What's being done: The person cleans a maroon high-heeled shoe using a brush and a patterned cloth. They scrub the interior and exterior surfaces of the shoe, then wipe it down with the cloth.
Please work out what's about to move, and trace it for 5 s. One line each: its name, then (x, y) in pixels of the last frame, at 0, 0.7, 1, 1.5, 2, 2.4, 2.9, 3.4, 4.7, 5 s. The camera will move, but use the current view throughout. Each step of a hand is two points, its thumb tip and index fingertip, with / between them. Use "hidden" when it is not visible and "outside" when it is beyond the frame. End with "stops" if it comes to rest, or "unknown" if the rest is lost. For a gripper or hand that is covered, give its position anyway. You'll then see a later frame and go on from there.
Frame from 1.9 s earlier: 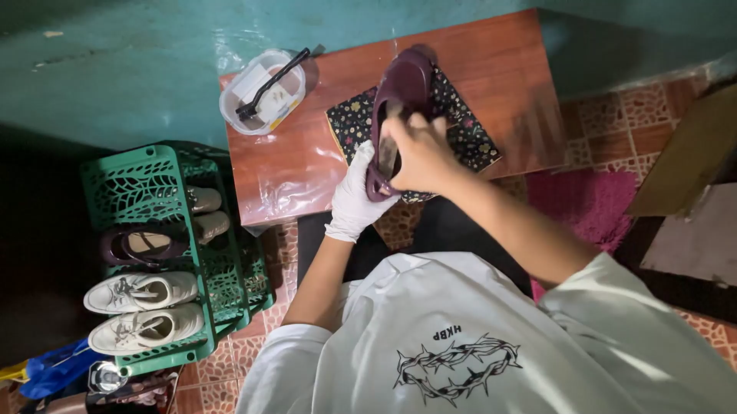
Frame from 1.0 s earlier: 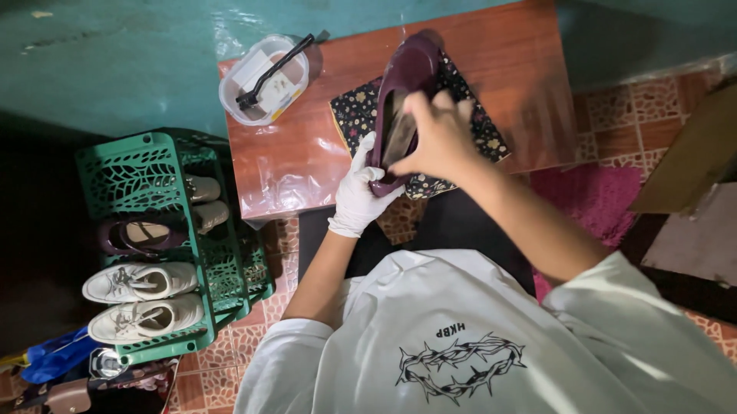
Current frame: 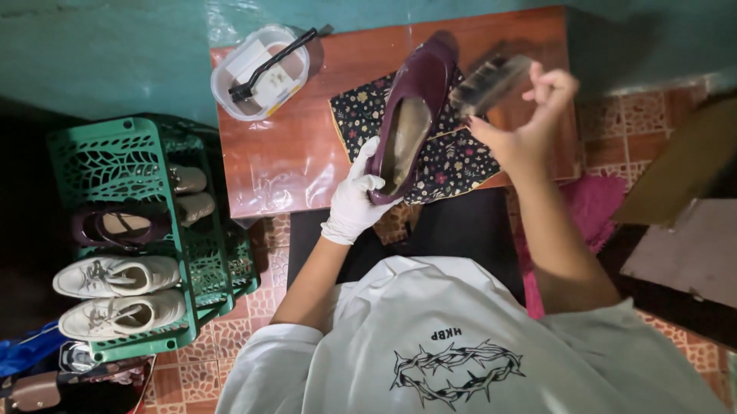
maroon high-heeled shoe: (411, 113) (416, 117) (417, 117) (416, 119) (412, 113) (413, 109) (407, 110) (404, 107) (396, 106) (396, 103)
wooden shoe brush: (491, 84) (418, 154) (419, 149) (411, 148) (404, 152) (406, 149) (398, 153) (393, 150) (389, 150) (389, 146)
left hand: (400, 197)/(376, 193) (404, 191)/(388, 189) (402, 192)/(396, 185) (403, 190)/(388, 183) (405, 188)/(382, 178) (402, 186)/(385, 177) (400, 190)/(381, 168) (407, 192)/(375, 163) stops
right hand: (474, 118)/(538, 83) (406, 191)/(436, 134) (405, 183)/(427, 134) (400, 188)/(423, 140) (392, 192)/(400, 132) (398, 185)/(398, 121) (396, 184)/(396, 131) (397, 182)/(391, 127) (395, 181)/(384, 132) (393, 173)/(386, 122)

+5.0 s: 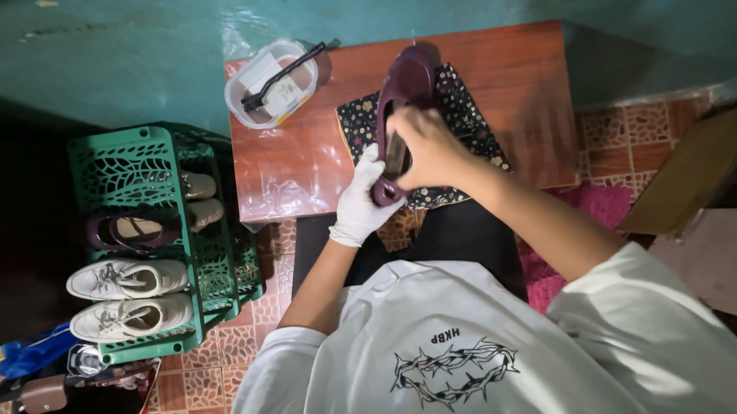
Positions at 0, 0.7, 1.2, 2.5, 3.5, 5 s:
maroon high-heeled shoe: (402, 113) (419, 123) stops
wooden shoe brush: (395, 153) (425, 158) (430, 155) (432, 163) (430, 166) (421, 166)
left hand: (407, 196)/(384, 165) (398, 200)/(409, 182) (393, 208)/(413, 190) (388, 208)/(412, 187) (396, 204)/(412, 189) (400, 202)/(404, 187)
right hand: (398, 180)/(392, 130) (416, 188)/(432, 140) (419, 184)/(444, 138) (468, 37)/(486, 16) (415, 196)/(431, 152) (412, 195)/(423, 149)

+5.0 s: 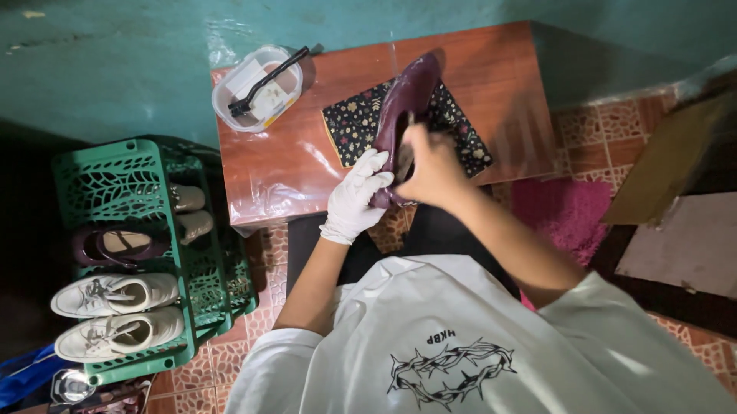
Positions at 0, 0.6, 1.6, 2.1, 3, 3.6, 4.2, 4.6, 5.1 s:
wooden shoe brush: (405, 159) (404, 161) (401, 164) (401, 167) (404, 150) (399, 166) (403, 159) (413, 133) (454, 129)
left hand: (387, 195)/(390, 179) (391, 191)/(388, 178) (399, 192)/(386, 178) (397, 192)/(384, 174) (399, 188)/(385, 172) (395, 190)/(383, 171) (389, 195)/(385, 172) (396, 188)/(375, 168) (396, 181)/(374, 165)
right hand: (399, 188)/(406, 141) (393, 190)/(406, 144) (396, 193)/(404, 147) (395, 191)/(406, 146) (395, 181)/(409, 138) (392, 188)/(404, 161) (396, 186)/(412, 155) (400, 157)/(426, 140) (443, 157)/(484, 127)

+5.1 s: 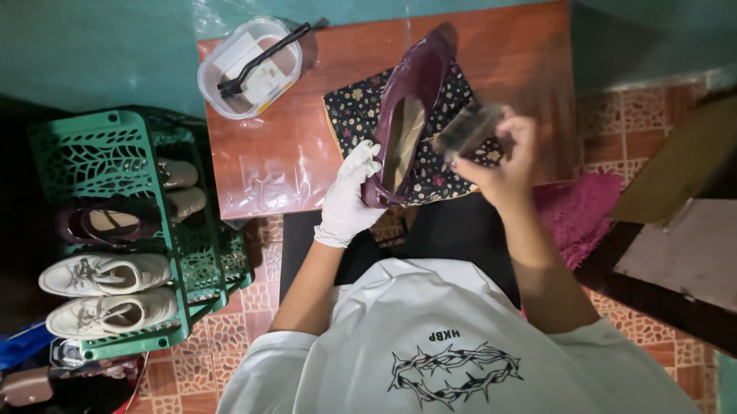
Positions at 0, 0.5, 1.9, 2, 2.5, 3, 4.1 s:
maroon high-heeled shoe: (407, 115) (407, 113) (401, 105) (402, 107) (396, 105) (392, 108) (388, 113)
wooden shoe brush: (470, 131) (405, 151) (398, 143) (396, 148) (389, 139) (386, 137) (489, 83)
right hand: (455, 162)/(505, 134) (404, 183)/(408, 140) (399, 184)/(389, 123) (396, 181)/(391, 124) (390, 163)/(396, 119) (382, 168)/(393, 120) (488, 98)/(537, 65)

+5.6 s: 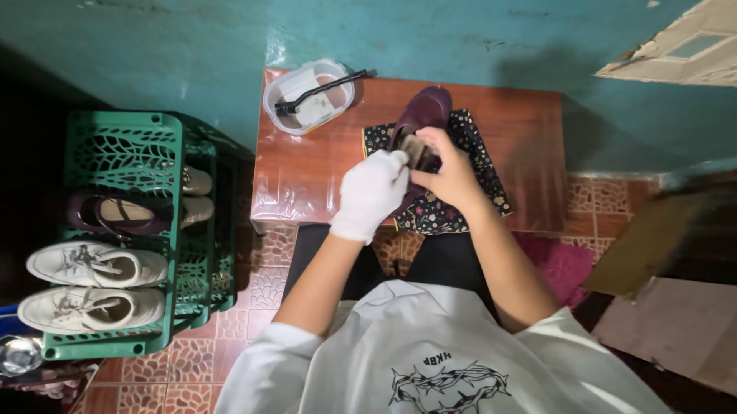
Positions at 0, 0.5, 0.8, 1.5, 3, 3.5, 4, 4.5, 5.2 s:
maroon high-heeled shoe: (420, 136) (421, 133) (425, 133) (422, 143) (422, 154) (422, 155) (422, 158) (439, 150) (437, 149)
wooden shoe brush: (416, 152) (411, 143) (420, 152) (414, 157) (419, 164) (420, 163) (422, 163) (487, 129) (477, 144)
left hand: (408, 171)/(404, 167) (410, 152)/(405, 159) (415, 163)/(412, 166) (424, 211)/(408, 194) (399, 114)/(390, 96) (399, 115)/(392, 97) (399, 113)/(390, 96) (407, 121)/(388, 91) (435, 153)/(431, 141)
right hand: (407, 177)/(418, 133) (449, 131)/(451, 116) (447, 138)/(450, 122) (421, 153)/(423, 147) (422, 182)/(414, 168) (423, 185)/(416, 168) (428, 178)/(421, 164) (493, 139)/(524, 113) (483, 164)/(500, 134)

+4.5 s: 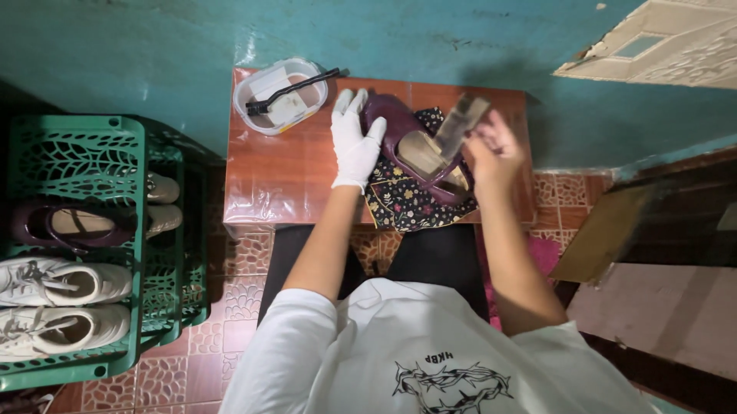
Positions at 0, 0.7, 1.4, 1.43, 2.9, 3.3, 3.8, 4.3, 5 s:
maroon high-heeled shoe: (415, 147) (413, 146) (414, 145) (413, 145) (414, 135) (427, 141) stops
wooden shoe brush: (459, 125) (450, 140) (499, 119) (503, 122) (492, 140) (498, 144) (490, 146) (501, 147) (432, 153)
left hand: (382, 119)/(362, 89) (411, 151)/(406, 139) (437, 170)/(430, 154) (444, 181)/(435, 157) (437, 194)/(440, 187) (424, 205)/(419, 197) (425, 208)/(412, 201) (423, 215)/(424, 167) (423, 184)/(405, 139)
right hand: (465, 135)/(493, 109) (458, 160)/(472, 130) (492, 140)/(526, 111) (495, 140)/(529, 111) (489, 159)/(522, 133) (495, 163)/(529, 138) (489, 162)/(523, 136) (498, 165)/(534, 139) (436, 172)/(447, 126)

